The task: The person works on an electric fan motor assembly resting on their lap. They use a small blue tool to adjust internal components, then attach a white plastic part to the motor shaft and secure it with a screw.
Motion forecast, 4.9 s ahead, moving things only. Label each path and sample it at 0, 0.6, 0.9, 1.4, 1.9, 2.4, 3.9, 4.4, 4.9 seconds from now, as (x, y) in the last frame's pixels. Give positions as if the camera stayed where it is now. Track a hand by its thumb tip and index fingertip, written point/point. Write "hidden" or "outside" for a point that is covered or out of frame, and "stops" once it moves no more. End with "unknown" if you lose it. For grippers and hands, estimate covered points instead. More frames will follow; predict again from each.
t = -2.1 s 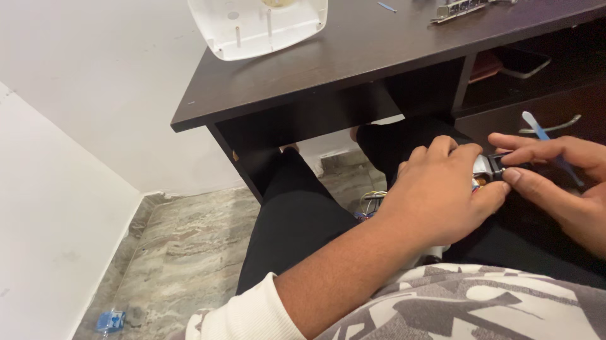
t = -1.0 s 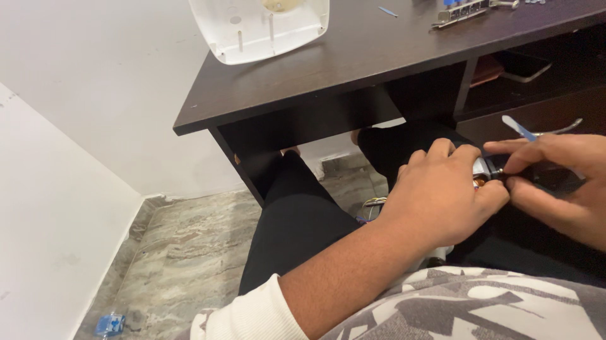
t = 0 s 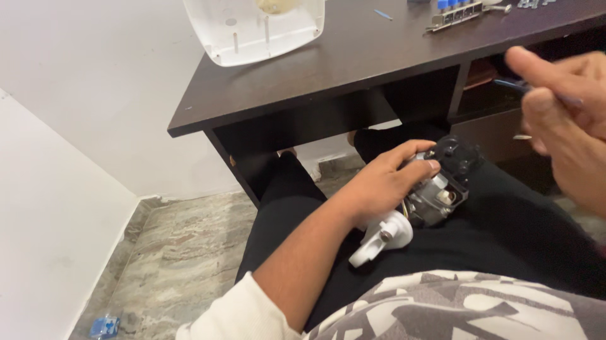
small flat blue tool: (538, 93) (454, 117) (452, 121) (451, 121) (445, 127) (437, 126) (434, 118) (430, 125) (428, 131)
left hand: (436, 164)/(442, 151) (430, 166)/(436, 154) (428, 167)/(435, 153) (431, 166)/(438, 154) (432, 165)/(429, 138) (425, 149)/(430, 145) (400, 141)/(416, 140) (398, 141)/(414, 136) (419, 147)/(424, 139)
right hand: (535, 99)/(520, 55) (460, 106)/(468, 67) (456, 115)/(467, 74) (453, 117)/(465, 77) (442, 119)/(452, 83) (454, 108)/(436, 93) (441, 100)/(436, 90) (439, 104)/(433, 97) (434, 113)/(437, 124)

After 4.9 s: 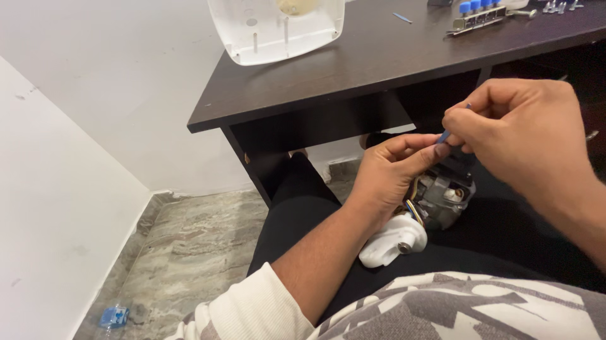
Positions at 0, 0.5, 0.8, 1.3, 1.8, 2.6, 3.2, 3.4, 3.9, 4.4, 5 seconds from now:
small flat blue tool: (448, 132) (452, 119) (443, 127) (434, 122) (435, 126) (438, 126) (432, 126) (430, 124) (432, 125) (430, 130) (440, 119)
left hand: (439, 148)/(444, 141) (432, 146)/(438, 137) (437, 146)/(442, 140) (430, 143)/(440, 139) (432, 148)/(437, 140) (412, 165)/(437, 137) (418, 142)/(432, 143) (422, 140)/(435, 139) (422, 140)/(434, 140) (413, 137)/(425, 137) (413, 145)/(432, 137)
right hand: (455, 114)/(457, 126) (445, 112)/(469, 135) (448, 113)/(456, 129) (437, 100)/(434, 95) (439, 104)/(440, 103) (445, 111)/(445, 117) (430, 114)/(433, 113) (432, 113)/(423, 102) (431, 117)/(429, 119) (434, 123)/(430, 121) (441, 108)/(442, 107)

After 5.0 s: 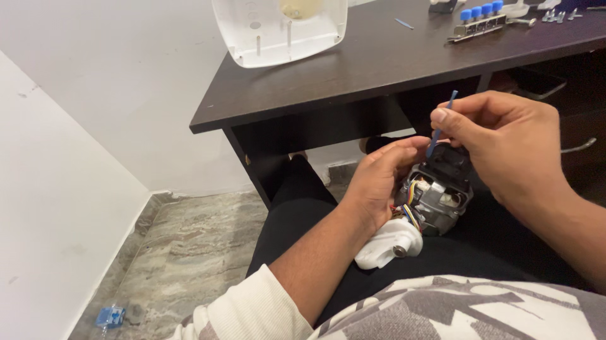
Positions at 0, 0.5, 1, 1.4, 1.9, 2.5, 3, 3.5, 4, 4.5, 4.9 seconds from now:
left hand: (413, 150)/(432, 143) (397, 136)/(429, 135) (408, 153)/(415, 129) (413, 146)/(428, 135) (424, 143)/(438, 143) (418, 145)/(435, 139) (420, 141)/(432, 144) (420, 144)/(434, 145) (422, 145)/(434, 146) (424, 145)/(435, 147) (417, 142)/(430, 137)
right hand: (441, 115)/(442, 114) (448, 122)/(444, 112) (451, 121)/(459, 112) (447, 122)/(453, 114) (442, 123)/(447, 121) (444, 124)/(443, 121) (442, 134)/(441, 131) (440, 132)/(444, 130) (441, 123)/(434, 118) (440, 118)/(438, 124) (442, 120)/(437, 125)

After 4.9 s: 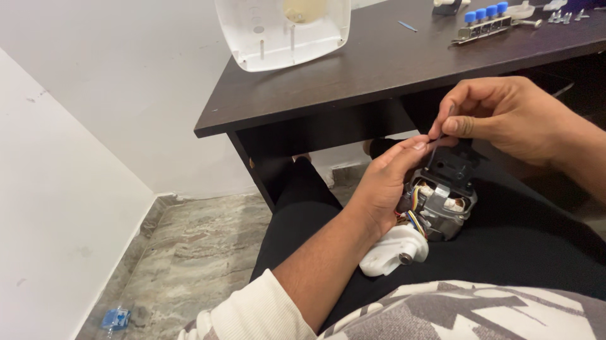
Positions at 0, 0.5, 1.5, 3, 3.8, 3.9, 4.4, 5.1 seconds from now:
left hand: (421, 144)/(433, 139) (414, 139)/(437, 141) (429, 147)/(442, 148) (414, 144)/(435, 142) (417, 141)/(439, 142) (417, 140)/(439, 141) (418, 144)/(441, 149) (425, 149)/(433, 148)
right hand: (445, 121)/(441, 127) (440, 128)/(441, 132) (440, 126)/(440, 131) (441, 136)/(444, 136) (454, 130)/(446, 127) (455, 139)/(450, 134) (459, 133)/(450, 131) (444, 135)/(440, 137)

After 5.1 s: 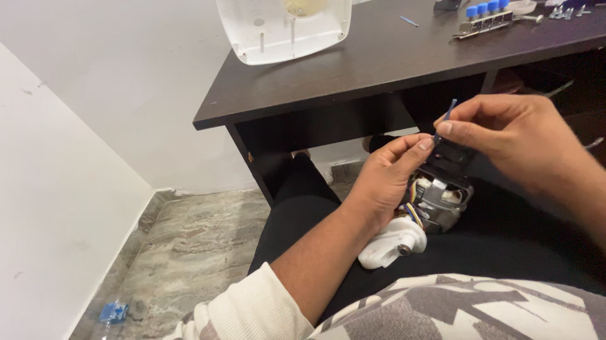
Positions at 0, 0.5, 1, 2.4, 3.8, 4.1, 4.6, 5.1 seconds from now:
small flat blue tool: (441, 129) (439, 129) (443, 131) (434, 129) (432, 135) stops
left hand: (429, 143)/(437, 143) (429, 145)/(436, 143) (430, 145)/(439, 142) (425, 143)/(437, 142) (420, 151)/(431, 143) (421, 146)/(430, 145) (421, 145)/(430, 143) (415, 146)/(424, 138)
right hand: (448, 129)/(444, 132) (454, 129)/(447, 129) (448, 113)/(446, 123) (431, 127)/(435, 130) (432, 132)/(431, 136) (429, 128)/(430, 124) (428, 117)/(424, 124) (430, 125)/(429, 128)

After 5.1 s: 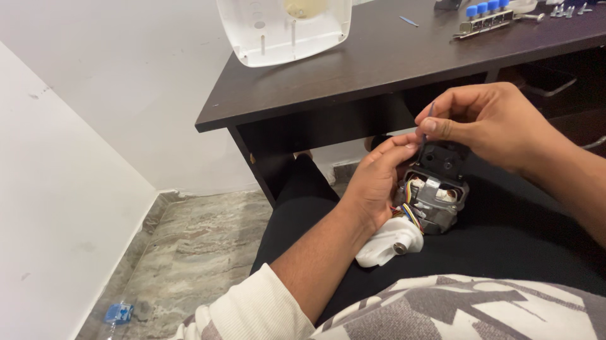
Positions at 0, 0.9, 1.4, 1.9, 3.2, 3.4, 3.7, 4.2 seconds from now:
left hand: (413, 147)/(422, 138) (423, 145)/(433, 145) (416, 145)/(429, 140) (418, 146)/(425, 143) (413, 154)/(430, 143) stops

